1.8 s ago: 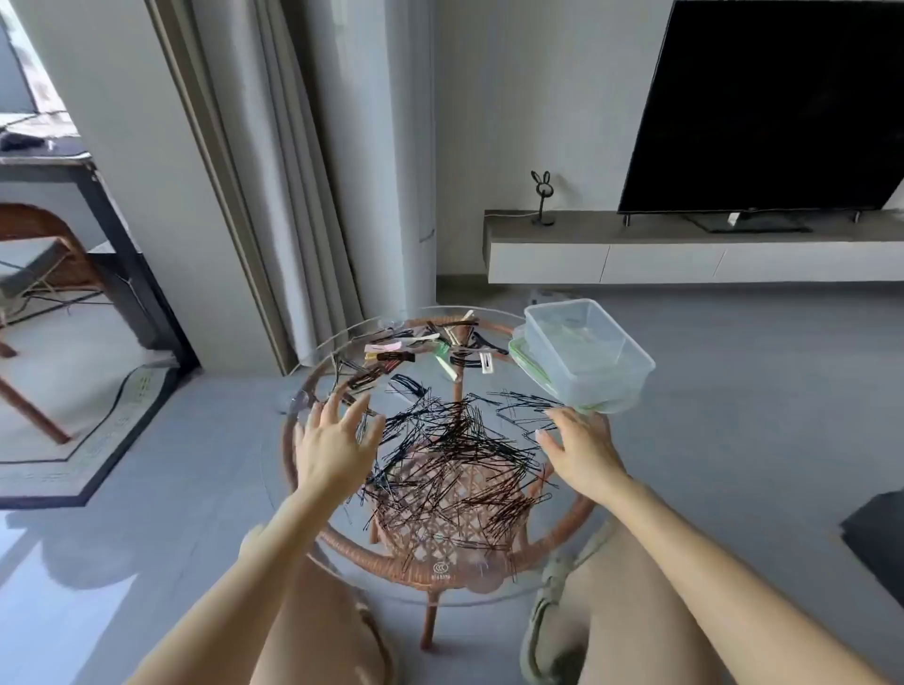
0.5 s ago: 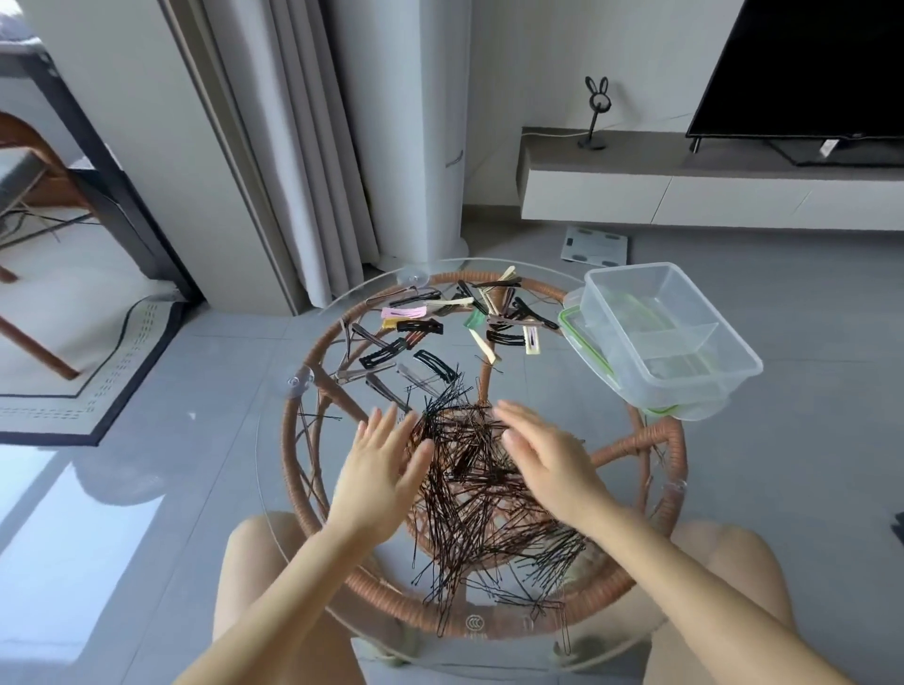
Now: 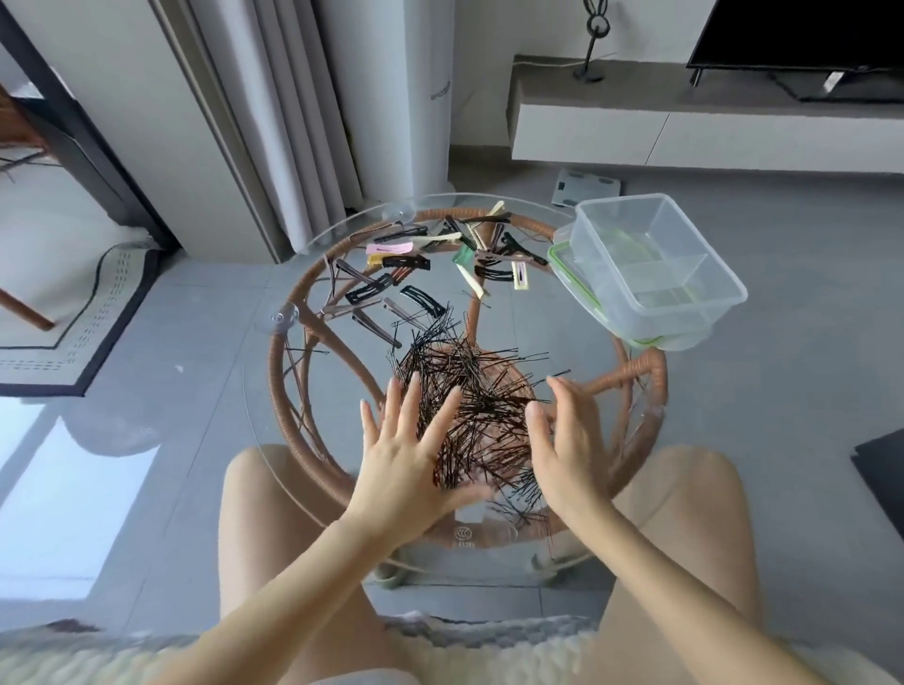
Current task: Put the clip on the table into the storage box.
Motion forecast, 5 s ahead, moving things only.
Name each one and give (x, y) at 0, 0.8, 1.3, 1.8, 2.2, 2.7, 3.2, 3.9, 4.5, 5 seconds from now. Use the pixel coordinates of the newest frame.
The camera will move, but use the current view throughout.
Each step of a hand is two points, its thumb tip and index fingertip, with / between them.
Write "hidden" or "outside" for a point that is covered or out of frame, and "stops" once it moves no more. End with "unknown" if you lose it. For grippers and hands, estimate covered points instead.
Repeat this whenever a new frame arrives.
clear plastic storage box: (654, 268) (654, 268) (654, 268) (654, 268) (654, 268) (654, 268) (654, 268) (621, 252) stops
pile of black hairpins: (469, 417) (465, 383) (463, 397) stops
bunch of assorted hair clips: (438, 266) (438, 266) (438, 266) (432, 265) (431, 263) (431, 292) (443, 281) (442, 288) (423, 287) (435, 282)
pink hair clip: (388, 249) (388, 249) (388, 249) (388, 249) hidden hidden hidden (419, 271) (424, 261) (408, 261)
cream rectangular hair clip: (520, 275) (520, 275) (520, 275) (520, 275) (520, 275) (504, 330) hidden hidden hidden hidden
left hand: (494, 483)/(456, 383) (533, 499)/(519, 410) (479, 339)/(459, 287) (365, 246)/(339, 222) (411, 232)/(399, 220) (399, 250)/(399, 244) (429, 256)/(424, 246) (425, 282)/(407, 263) (414, 289)/(399, 288) (396, 247)/(393, 242)
right hand: (533, 400)/(545, 379) (604, 390)/(592, 376) (534, 312)/(527, 300) (489, 210)/(512, 196) (463, 236)/(459, 222) (456, 272)/(451, 246) (446, 281)/(444, 261) (593, 267)/(584, 261) (460, 287)/(422, 266) (461, 247)/(451, 236)

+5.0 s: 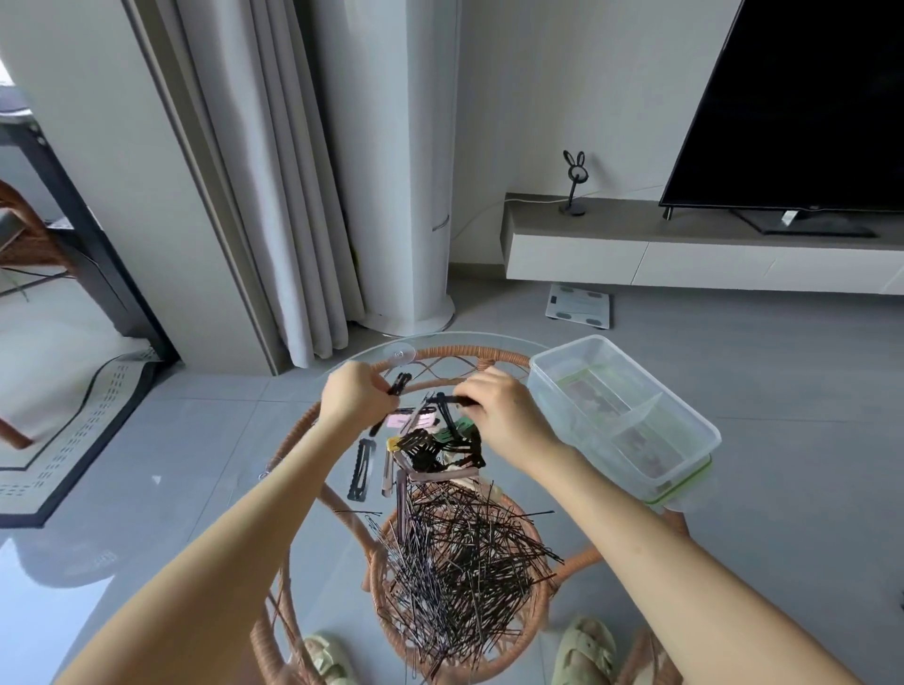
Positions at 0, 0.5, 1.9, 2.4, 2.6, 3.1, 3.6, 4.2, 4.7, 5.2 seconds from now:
bunch of assorted hair clips: (435, 438) (595, 356) (421, 440) (437, 449) (591, 390) stops
green hair clip: hidden hidden hidden (586, 355) (586, 380) (579, 367) stops
pink hair clip: (410, 419) (410, 419) (410, 419) (410, 419) (410, 419) (410, 419) (414, 409) (509, 326) (587, 414) (587, 414)
left hand: (395, 399)/(393, 392) (574, 342)/(568, 346) (377, 442)/(388, 419) (462, 374)/(459, 356) (561, 347)/(554, 332) (441, 402)/(432, 377) (413, 432)/(406, 429) (504, 346)/(497, 356) (526, 360)/(548, 348) (407, 456)/(374, 446)
right hand: (462, 404)/(452, 392) (609, 382)/(619, 390) (450, 416)/(442, 402) (563, 358)/(560, 354) (587, 360)/(599, 353) (497, 422)/(492, 382) (433, 438)/(428, 413) (538, 358)/(529, 354) (602, 366)/(591, 351) (419, 468)/(443, 417)

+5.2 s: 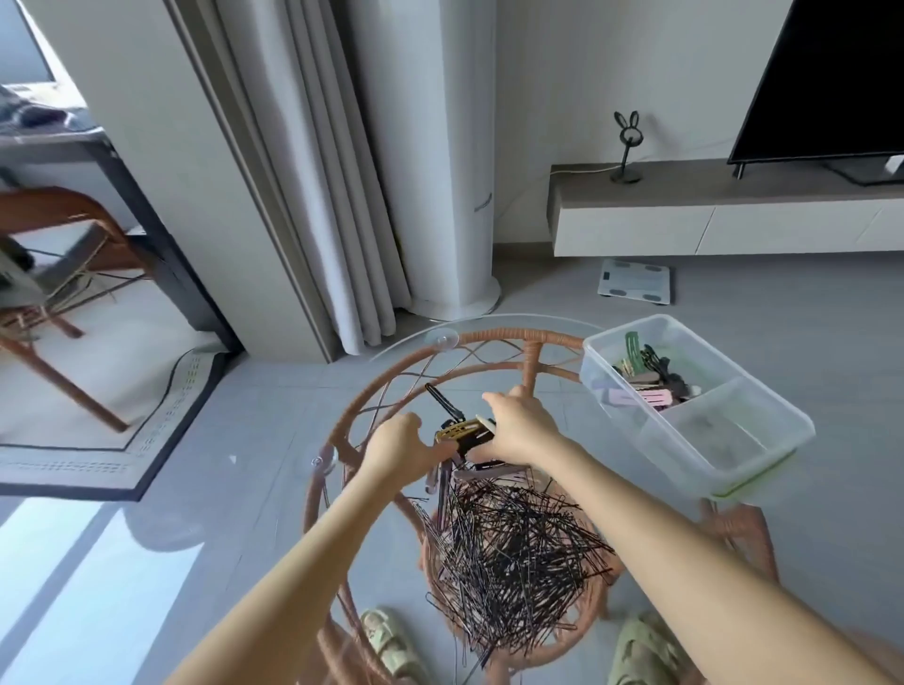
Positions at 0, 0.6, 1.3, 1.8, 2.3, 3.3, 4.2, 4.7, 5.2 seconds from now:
cream rectangular hair clip: (529, 483) (529, 483) (529, 483) (529, 483) (529, 483) (529, 483) (529, 483) (532, 484) (535, 448)
long mauve hair clip: (490, 472) (490, 472) (490, 472) (490, 472) (490, 472) (490, 472) (490, 472) (490, 472) (485, 496)
left hand: (451, 443)/(418, 433) (445, 443)/(438, 453) (503, 353)/(492, 356) (604, 300)/(591, 305) (559, 333)/(559, 336) (479, 445)/(471, 421) (659, 326)/(630, 338) (487, 425)/(489, 423) (467, 483)/(463, 473)
right hand: (464, 456)/(488, 404) (484, 434)/(505, 434) (550, 441)/(563, 439) (674, 315)/(717, 345) (637, 368)/(668, 397) (510, 446)/(528, 446) (677, 352)/(704, 372) (515, 462)/(530, 446) (533, 453)/(540, 457)

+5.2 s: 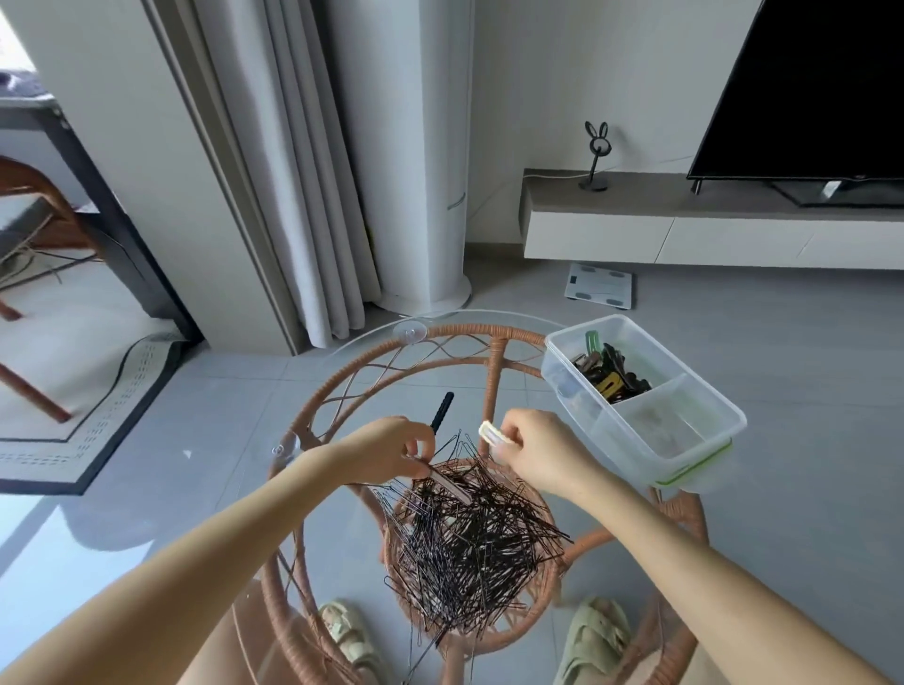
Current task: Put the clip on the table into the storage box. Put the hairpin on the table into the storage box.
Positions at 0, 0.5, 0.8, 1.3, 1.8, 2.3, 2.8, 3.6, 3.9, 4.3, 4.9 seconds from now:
cream rectangular hair clip: (496, 436) (449, 394) (471, 412) (484, 432) (498, 453) (513, 475) (530, 466) (583, 458) (599, 446) (640, 331) (605, 373)
long mauve hair clip: (446, 483) (426, 467) (418, 473) (431, 443) (479, 438) (455, 469) (453, 529) (457, 530) (484, 491) (580, 337) (591, 364)
left hand: (430, 471)/(426, 461) (402, 469)/(399, 452) (394, 472)/(387, 456) (411, 426)/(396, 416) (489, 415)/(476, 409) (469, 423)/(447, 424) (447, 414)/(437, 419) (459, 531)/(477, 511) (485, 510)/(487, 496) (604, 331)/(584, 337) (467, 371)/(466, 379)
right hand: (494, 442)/(501, 446) (446, 416)/(450, 410) (461, 432)/(475, 429) (481, 447)/(493, 459) (530, 456)/(512, 428) (486, 498)/(504, 509) (505, 483)/(540, 494) (564, 476)/(561, 478) (578, 464)/(573, 465) (616, 346)/(623, 348) (546, 460)/(543, 434)

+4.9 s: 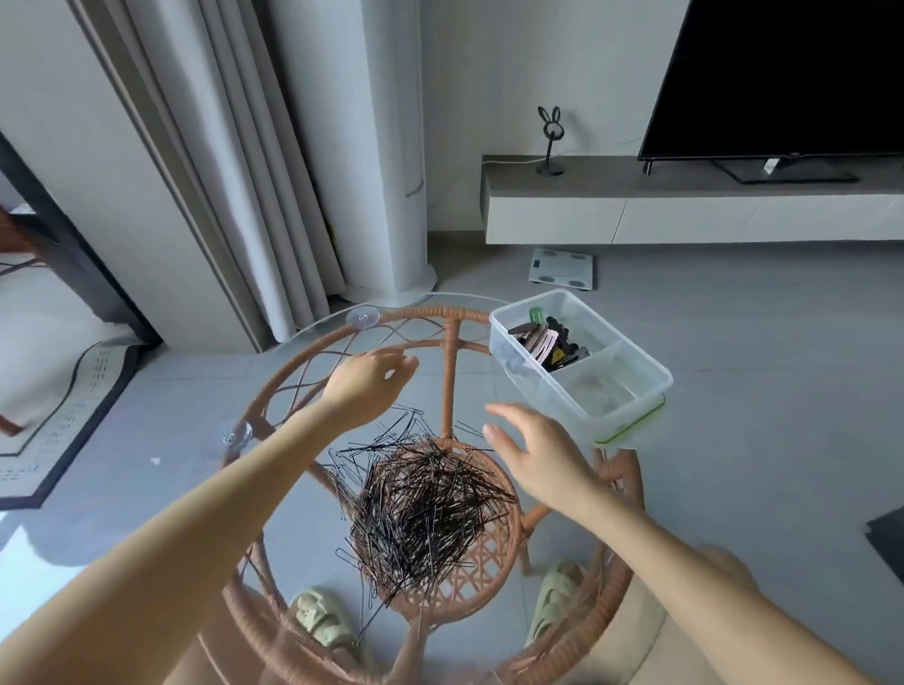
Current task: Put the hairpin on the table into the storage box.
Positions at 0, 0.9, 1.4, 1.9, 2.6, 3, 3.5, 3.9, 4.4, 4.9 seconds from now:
left hand: (410, 350)/(413, 359) (373, 474)/(361, 448) (433, 605)/(361, 502) (396, 522)/(398, 488) (418, 398)/(428, 388) (514, 356)/(527, 349) (610, 348)/(614, 346) (612, 395)/(624, 381) (484, 356)/(498, 353) (433, 579)/(393, 461)
right hand: (486, 428)/(486, 405) (404, 455)/(397, 434) (434, 612)/(468, 471) (445, 514)/(442, 481) (563, 394)/(554, 380) (607, 379)/(602, 373) (658, 364)/(632, 370) (672, 366)/(639, 361) (578, 401)/(562, 392) (434, 556)/(436, 432)

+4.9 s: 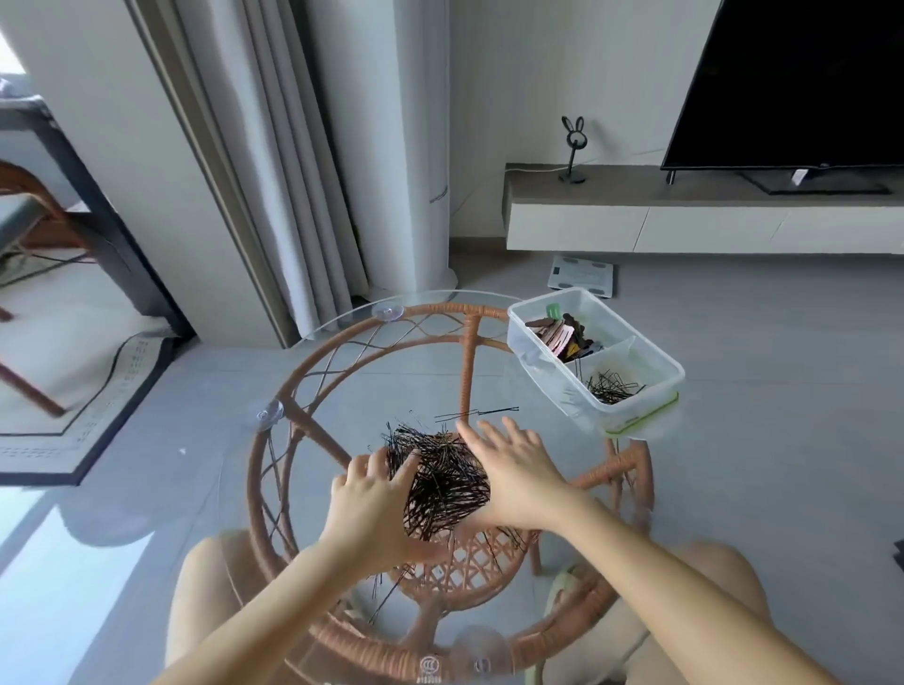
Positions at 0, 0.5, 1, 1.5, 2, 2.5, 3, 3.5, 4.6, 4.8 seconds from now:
pile of black hairpins: (441, 483) (442, 464) (448, 476) (448, 476) (448, 476) (448, 476) (448, 476) (445, 474) (433, 469) (437, 473)
left hand: (448, 549)/(414, 440) (412, 458)/(412, 453) (418, 393)/(431, 400) (496, 361)/(508, 369) (611, 333)/(624, 347) (599, 345)/(602, 343) (503, 331)/(508, 333) (432, 415)/(442, 407) (426, 462)/(402, 412) (432, 534)/(431, 427)
right hand: (450, 529)/(455, 415) (461, 455)/(455, 431) (521, 389)/(518, 373) (620, 360)/(612, 348) (652, 350)/(639, 349) (618, 346)/(606, 339) (604, 353)/(594, 353) (472, 415)/(474, 394) (446, 485)/(479, 416) (430, 533)/(454, 417)

